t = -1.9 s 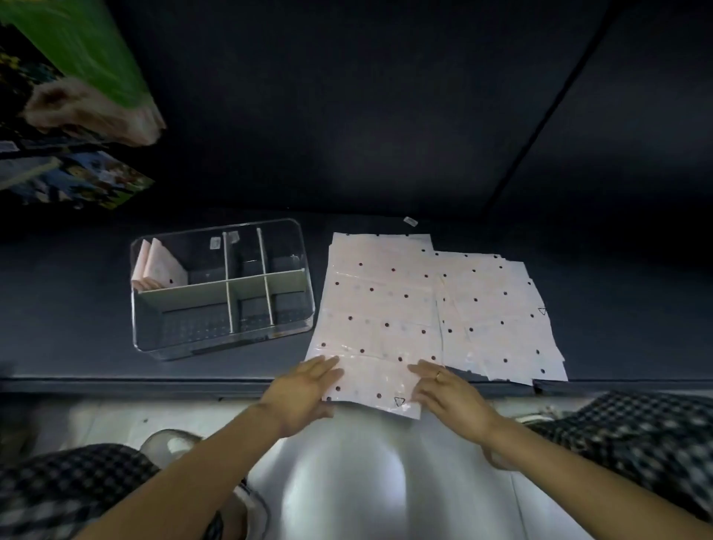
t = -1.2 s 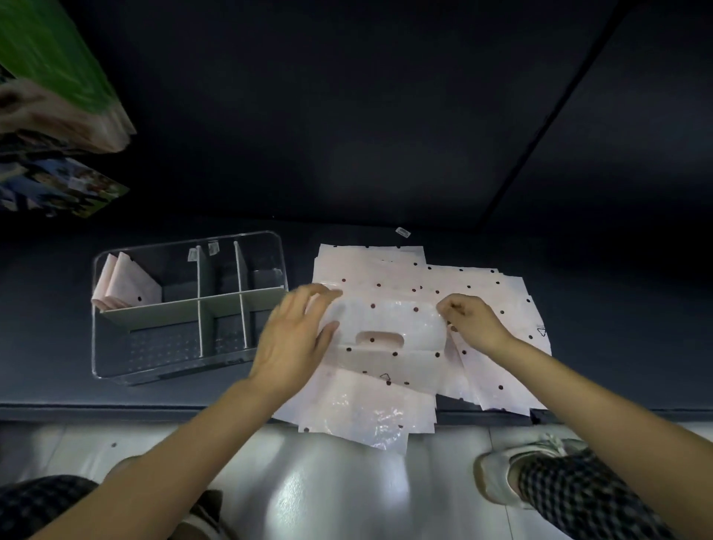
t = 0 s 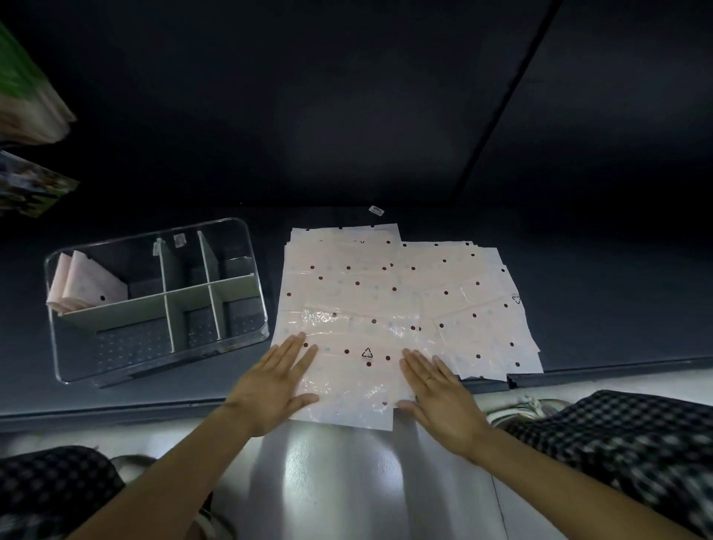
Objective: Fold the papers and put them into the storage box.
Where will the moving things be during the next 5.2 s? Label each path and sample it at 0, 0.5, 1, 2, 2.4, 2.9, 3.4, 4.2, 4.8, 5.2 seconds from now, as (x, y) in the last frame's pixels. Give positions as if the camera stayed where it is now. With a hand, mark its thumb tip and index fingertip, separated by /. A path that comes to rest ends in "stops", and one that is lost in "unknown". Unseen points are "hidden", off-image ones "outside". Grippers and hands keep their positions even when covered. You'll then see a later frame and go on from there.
pink polka-dot plastic bag: (360, 340) (351, 343) (352, 354) (347, 350) (351, 348) (354, 349) (361, 371) (341, 352) stops
left hand: (319, 394)/(313, 337) (330, 386)/(321, 358) (314, 368)/(304, 379) (351, 390)/(336, 340) (350, 392)/(353, 350) (353, 389)/(358, 357) (341, 415)/(347, 377) (326, 373)/(320, 372) (360, 418)/(343, 359) (357, 417)/(344, 359)
right hand: (398, 396)/(404, 359) (406, 380)/(401, 373) (395, 351)/(399, 356) (364, 340)/(367, 316) (377, 359)/(383, 324) (378, 340)/(383, 324) (371, 393)/(367, 386) (357, 356)/(364, 362) (355, 364)/(368, 352) (375, 376)/(372, 370)

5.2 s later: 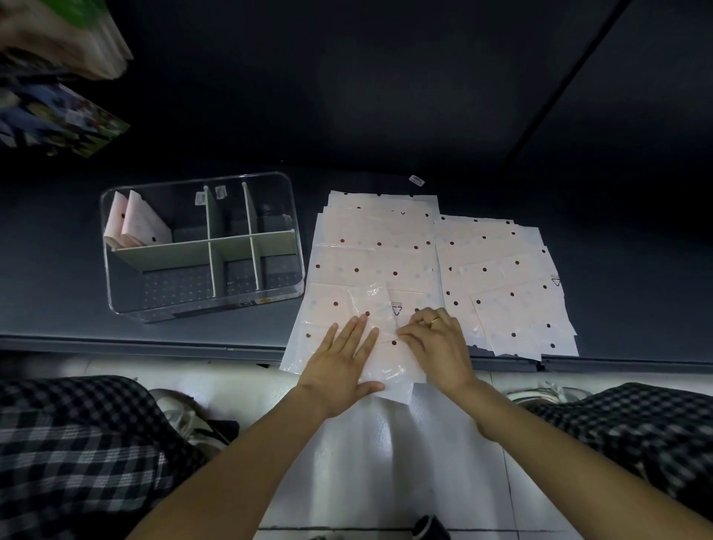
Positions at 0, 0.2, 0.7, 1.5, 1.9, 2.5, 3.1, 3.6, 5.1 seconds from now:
pink polka-dot plastic bag: (373, 314) (373, 313) (367, 288) (251, 192) (173, 203) (144, 214) (165, 220) stops
pink polka-dot plastic bag: (373, 274) (373, 274) (368, 313) (360, 289) (360, 289) (360, 289) (375, 308) (374, 309) (384, 312)
left hand: (383, 379)/(375, 323) (380, 366)/(375, 320) (361, 288)/(365, 284) (197, 191)/(201, 193) (131, 238)/(125, 227) (131, 233)/(134, 221) (328, 389)/(342, 329) (349, 359)/(351, 358) (355, 356)/(359, 351)
right hand: (404, 343)/(401, 337) (389, 355)/(389, 346) (383, 280)/(379, 283) (257, 190)/(253, 191) (175, 198)/(180, 194) (149, 250)/(151, 226) (396, 416)/(393, 359) (419, 355)/(415, 359) (416, 296)/(416, 299)

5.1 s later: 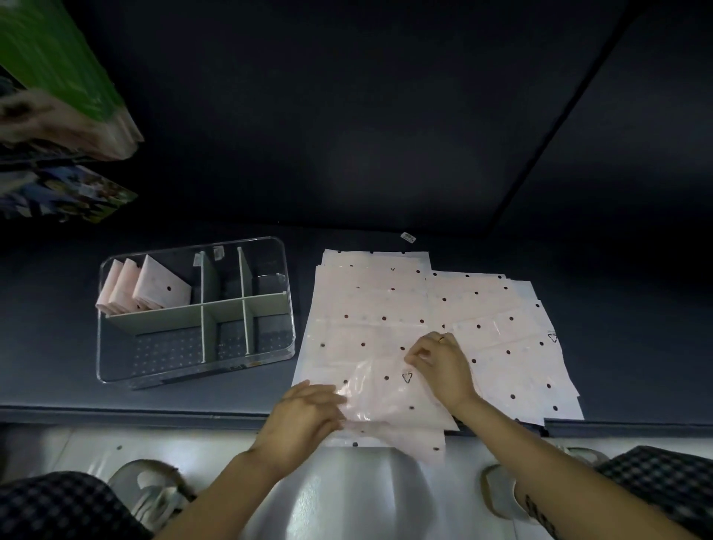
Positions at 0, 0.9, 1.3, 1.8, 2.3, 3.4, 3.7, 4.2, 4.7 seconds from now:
pink polka-dot plastic bag: (377, 373) (377, 376) (380, 344) (373, 340) (373, 360) (368, 375) (370, 376) (377, 375) (378, 379)
left hand: (345, 424)/(351, 419) (346, 410)/(349, 403) (336, 340)/(335, 310) (369, 406)/(364, 358) (335, 401)/(335, 357) (332, 378)/(322, 335) (379, 430)/(375, 375) (377, 440)/(373, 393) (381, 441)/(381, 392)
right hand: (409, 357)/(409, 360) (429, 393)/(442, 416) (418, 308)/(418, 311) (401, 304)/(406, 285) (419, 412)/(430, 365) (405, 351)/(401, 357) (400, 353)/(399, 360) (358, 400)/(360, 362) (406, 375)/(408, 355)

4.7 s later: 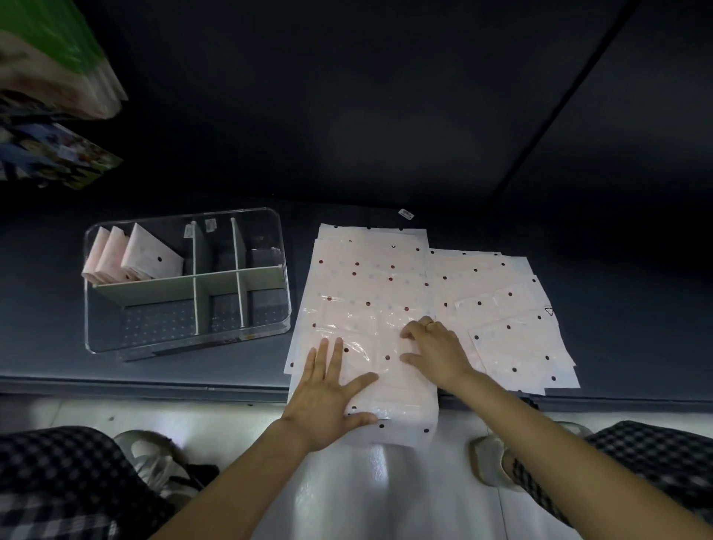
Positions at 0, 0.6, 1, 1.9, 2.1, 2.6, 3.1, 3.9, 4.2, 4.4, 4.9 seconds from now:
pink polka-dot plastic bag: (373, 354) (378, 367) (370, 372) (363, 348) (362, 348) (359, 348) (359, 343) (213, 235) (180, 235) (161, 248) (144, 252)
left hand: (376, 413)/(376, 366) (351, 432)/(361, 391) (351, 387)/(355, 381) (370, 405)/(361, 350) (366, 414)/(360, 355) (352, 414)/(343, 350) (353, 408)/(344, 349) (154, 244)/(152, 231) (125, 268)/(121, 252) (115, 271)/(113, 257) (122, 278)/(121, 261)
right hand: (402, 350)/(404, 331) (388, 390)/(378, 388) (397, 406)/(381, 374) (378, 350)/(391, 369) (381, 349)/(386, 353) (387, 400)/(389, 385) (397, 390)/(385, 389) (210, 221)/(213, 220) (171, 219)/(173, 221) (149, 235)/(152, 237) (184, 252)/(179, 250)

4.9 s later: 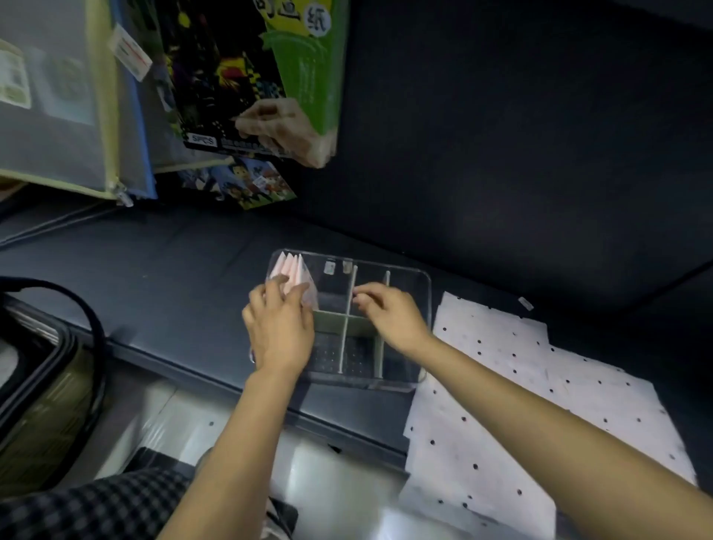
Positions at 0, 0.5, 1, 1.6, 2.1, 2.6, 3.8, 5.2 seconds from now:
pink polka-dot plastic bag: (481, 429) (482, 416) (486, 421) (492, 417) (489, 415) (489, 412) (487, 425) (481, 456)
left hand: (302, 304)/(300, 288) (451, 517)/(463, 452) (468, 476)/(460, 483) (492, 493)/(490, 444) (487, 492)/(484, 431) (487, 457)/(483, 419) (483, 424)/(483, 394) (478, 520)/(482, 467)
right hand: (359, 295)/(349, 291) outside/(528, 526) (548, 486)/(561, 512) (569, 404)/(551, 410) (522, 495)/(522, 470) (550, 497)/(536, 471) (490, 426)/(485, 397) (515, 476)/(517, 478)

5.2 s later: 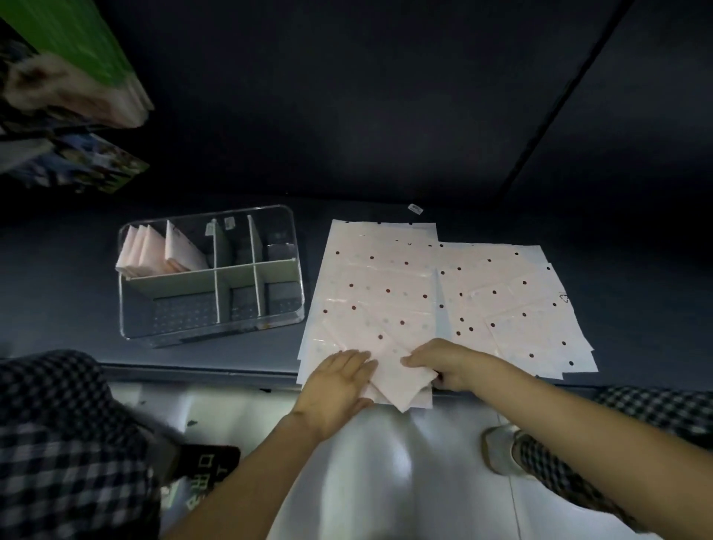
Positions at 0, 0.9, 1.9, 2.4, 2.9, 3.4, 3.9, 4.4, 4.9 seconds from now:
pink polka-dot plastic bag: (381, 356) (358, 335) (355, 333) (323, 286) (213, 226) (178, 247) (166, 235) (180, 250) (180, 250)
pink polka-dot plastic bag: hidden (364, 311) (364, 311) (364, 311) (364, 311) (364, 311) (364, 311) (374, 323) (372, 309)
left hand: (370, 408)/(372, 365) (348, 361)/(345, 336) (356, 363)/(352, 333) (310, 307)/(311, 306) (167, 264)/(166, 254) (141, 254)/(147, 246) (174, 254)/(178, 247) (326, 394)/(344, 352) (340, 336)/(343, 341)
right hand: (399, 364)/(401, 365) (372, 334)/(376, 347) (386, 368)/(377, 365) (338, 265)/(340, 259) (213, 219)/(219, 219) (160, 237)/(174, 252) (224, 263)/(222, 250) (408, 408)/(408, 362) (418, 316)/(417, 327)

